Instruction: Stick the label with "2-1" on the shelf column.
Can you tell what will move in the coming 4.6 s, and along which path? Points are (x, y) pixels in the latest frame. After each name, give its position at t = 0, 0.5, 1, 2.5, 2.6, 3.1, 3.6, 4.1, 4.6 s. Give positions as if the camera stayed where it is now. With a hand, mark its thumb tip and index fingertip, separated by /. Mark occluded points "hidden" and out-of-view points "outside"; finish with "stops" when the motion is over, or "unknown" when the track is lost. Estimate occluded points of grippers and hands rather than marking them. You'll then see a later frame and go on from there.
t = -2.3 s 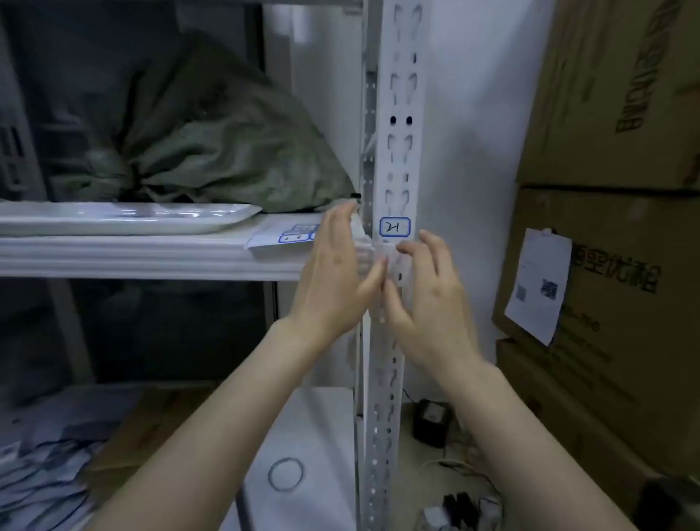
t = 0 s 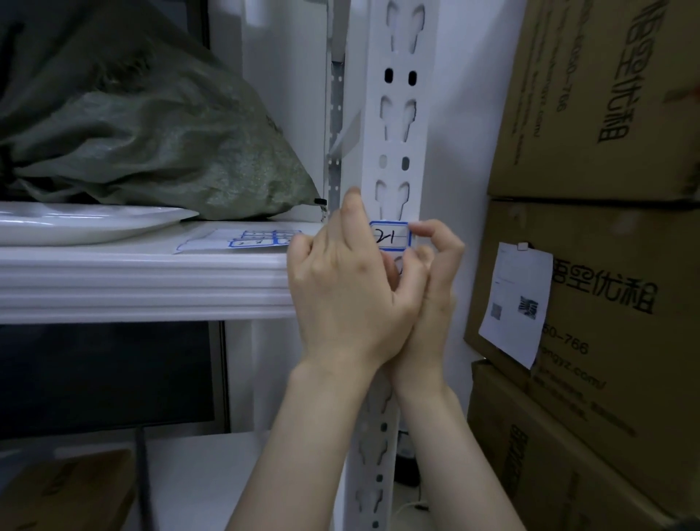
left hand: (414, 240)/(360, 198) (404, 214)/(367, 229) (408, 188)/(361, 201) (401, 204)/(360, 209) (399, 205)/(360, 208) (400, 204)/(359, 209) (399, 201)/(357, 209) (397, 203)/(358, 211) (375, 206)/(358, 213)

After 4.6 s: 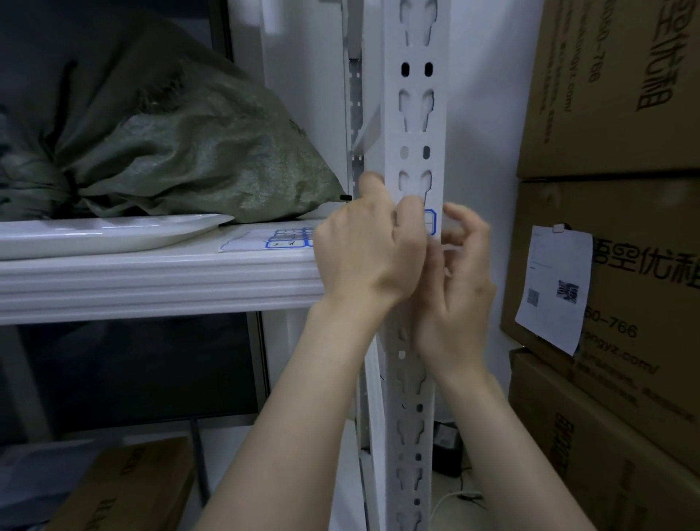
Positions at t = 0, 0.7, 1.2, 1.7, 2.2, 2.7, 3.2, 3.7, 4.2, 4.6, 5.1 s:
left hand: (399, 196)/(384, 204) (449, 183)/(385, 200) (449, 182)/(384, 201) (445, 184)/(385, 202) (421, 183)/(386, 205) (390, 168)/(382, 198) (399, 174)/(386, 200) (406, 175)/(389, 199) (408, 176)/(390, 200) (410, 177)/(389, 199) (403, 173)/(381, 200)
right hand: (435, 230)/(438, 210) (443, 207)/(437, 207) (446, 206)/(439, 210) (439, 208)/(439, 206) (434, 205)/(437, 202) (439, 211)/(440, 206) (442, 211)/(438, 208) (438, 211)/(436, 206) (433, 209)/(440, 201) (439, 199)/(427, 216) (407, 202)/(427, 205)

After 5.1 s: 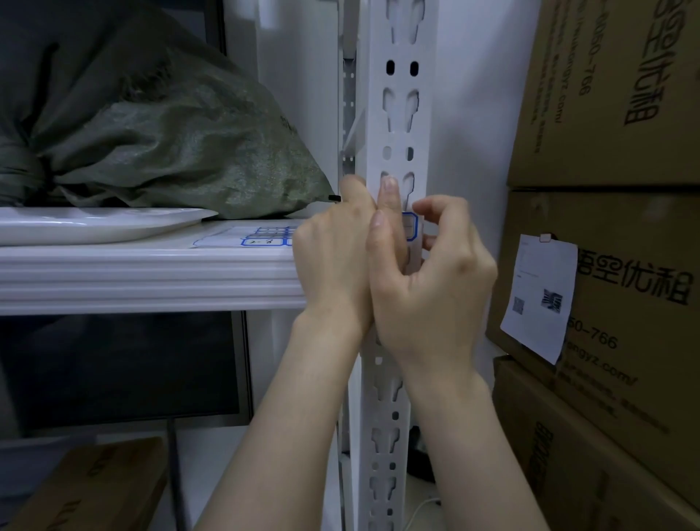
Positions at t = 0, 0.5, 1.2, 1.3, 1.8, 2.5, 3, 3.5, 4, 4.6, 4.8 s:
left hand: (385, 174)/(363, 201) (365, 169)/(362, 199) (381, 176)/(368, 200) (382, 177)/(369, 199) (379, 177)/(366, 201) (385, 178)/(371, 200) (413, 192)/(363, 203) (419, 200)/(365, 207) (419, 199)/(363, 206) (421, 194)/(364, 206) (414, 195)/(363, 204)
right hand: (386, 203)/(408, 208) (421, 207)/(414, 212) (438, 227)/(418, 209) (435, 233)/(408, 222) (423, 224)/(416, 207) (420, 204)/(423, 215) (449, 208)/(427, 233) (456, 208)/(431, 238) (458, 208)/(435, 231) (452, 205)/(432, 226) (449, 206)/(431, 229)

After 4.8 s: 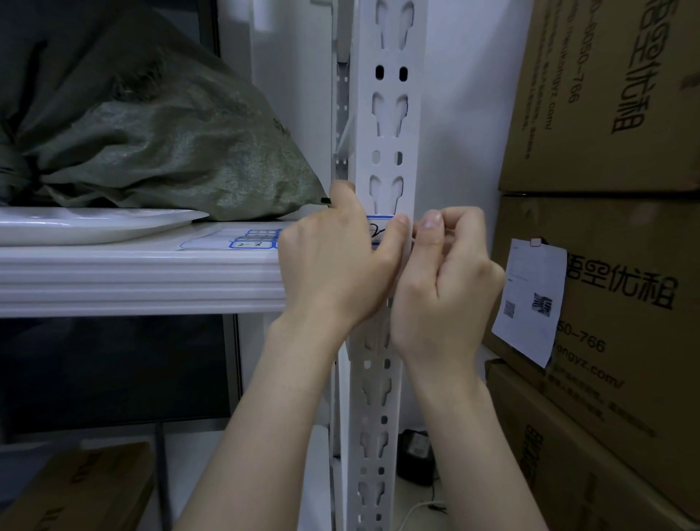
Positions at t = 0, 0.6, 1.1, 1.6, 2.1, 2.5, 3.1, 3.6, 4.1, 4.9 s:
right hand: (437, 211)/(420, 234) (435, 212)/(418, 234) (434, 212)/(415, 234) (435, 214)/(421, 233) (433, 215)/(416, 234) (431, 214)/(414, 235) (433, 215)/(413, 239) (433, 215)/(410, 241) (433, 218)/(407, 252) (432, 217)/(408, 250)

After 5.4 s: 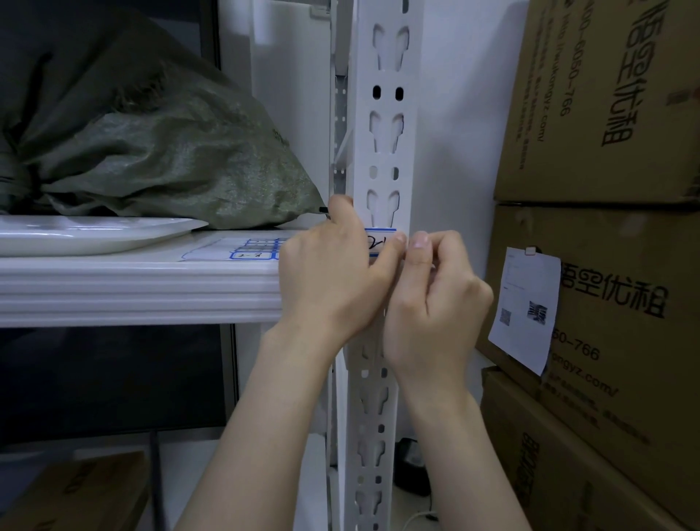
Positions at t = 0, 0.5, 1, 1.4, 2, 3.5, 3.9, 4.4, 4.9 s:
left hand: (402, 218)/(353, 223) (400, 218)/(352, 225) (378, 234)/(352, 227) (380, 237)/(354, 224) (386, 235)/(354, 226) (383, 209)/(351, 220) stops
right hand: (427, 233)/(404, 259) (424, 233)/(404, 255) (402, 231)/(405, 234) (402, 229)/(404, 232) (402, 229)/(404, 237) (402, 231)/(401, 237) stops

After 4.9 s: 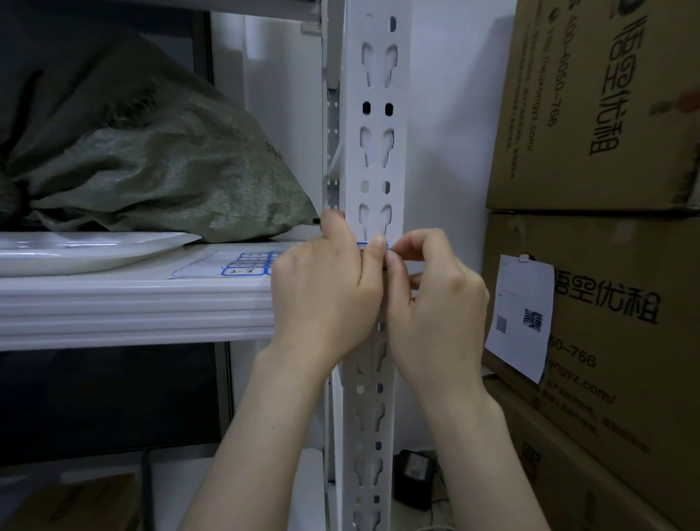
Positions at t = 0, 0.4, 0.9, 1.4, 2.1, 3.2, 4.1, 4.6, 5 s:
small blue-bordered "2-1" label: (365, 249) (365, 249) (365, 249) (385, 254) (385, 254) (383, 256) (384, 258) stops
right hand: (391, 247)/(393, 254) (391, 250)/(390, 258) (387, 251)/(390, 255) (393, 249)/(394, 259) (391, 247)/(394, 253) (395, 244)/(404, 239) (399, 249)/(395, 256) (386, 260)/(396, 258) (384, 258)/(402, 254)

